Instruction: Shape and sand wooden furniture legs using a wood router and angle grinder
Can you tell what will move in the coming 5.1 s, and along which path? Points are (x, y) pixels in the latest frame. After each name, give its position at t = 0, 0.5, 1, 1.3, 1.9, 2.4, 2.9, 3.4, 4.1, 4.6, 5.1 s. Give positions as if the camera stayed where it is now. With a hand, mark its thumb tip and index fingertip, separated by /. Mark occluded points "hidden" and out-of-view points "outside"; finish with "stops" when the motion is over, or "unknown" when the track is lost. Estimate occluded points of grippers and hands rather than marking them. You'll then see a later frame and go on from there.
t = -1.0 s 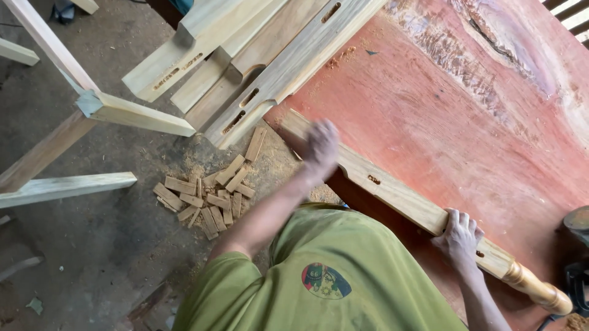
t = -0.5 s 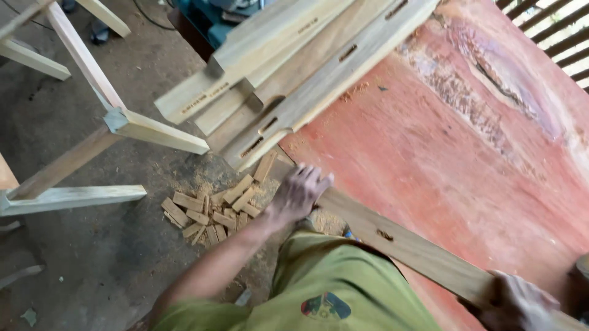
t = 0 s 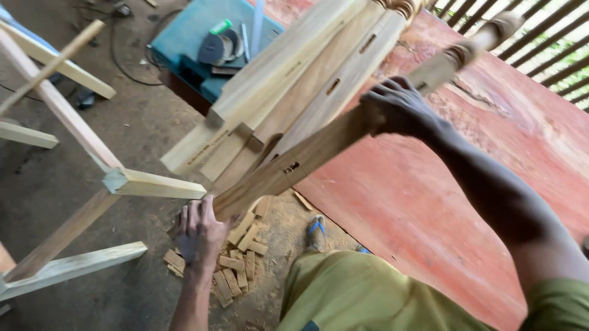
turned wooden leg with mortise slots: (345, 133) (307, 115) (309, 90) (313, 72) (315, 60) (321, 72) hidden hidden hidden (323, 50) (323, 50)
turned wooden leg with mortise slots: hidden hidden hidden hidden hidden outside outside outside outside outside (528, 214)
left hand: (242, 211)/(212, 198) (235, 209)/(208, 198) (239, 185)/(208, 174) (255, 158)/(219, 147) (234, 175)/(219, 122) (282, 190)/(261, 166) (521, 327)/(522, 316) outside outside outside (513, 232)/(485, 229)
right hand: (391, 153)/(382, 116) (319, 101)/(303, 71) (357, 168)/(374, 149) (362, 197)/(379, 179) (412, 240)/(434, 228) (505, 307)/(528, 300) outside outside outside outside outside

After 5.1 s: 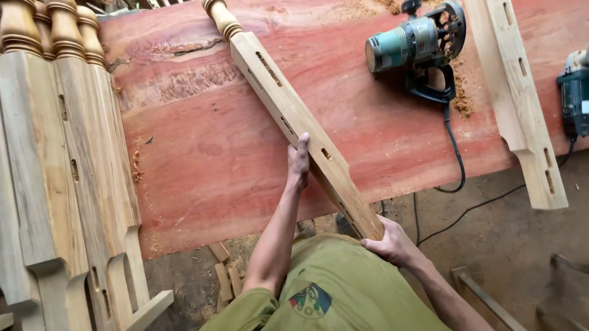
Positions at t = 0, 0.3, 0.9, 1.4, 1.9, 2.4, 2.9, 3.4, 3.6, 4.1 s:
turned wooden leg with mortise slots: (294, 116) (297, 105) (289, 100) (294, 93) stops
teal and silver wood router: (416, 44) (416, 44) (416, 44) (418, 31) (409, 43) (405, 47) (411, 40) (408, 43) (412, 36) (419, 31)
left hand: (307, 132)/(304, 140) (333, 133)/(287, 123) (328, 174)/(300, 149) (330, 132)/(313, 120) (438, 69)/(431, 64) (442, 58)/(437, 63) (405, 35)/(396, 1) (437, 7)/(436, 9) (352, 8)/(352, 1) (326, 111)/(307, 80)
right hand: (361, 243)/(362, 228) (325, 225)/(339, 202) (418, 108)/(418, 79) (433, 79)/(421, 66) (422, 94)/(425, 79) (419, 100)/(419, 91) (421, 95)/(410, 81) (419, 90)/(411, 76) (423, 89)/(414, 76) (436, 76)/(429, 58)

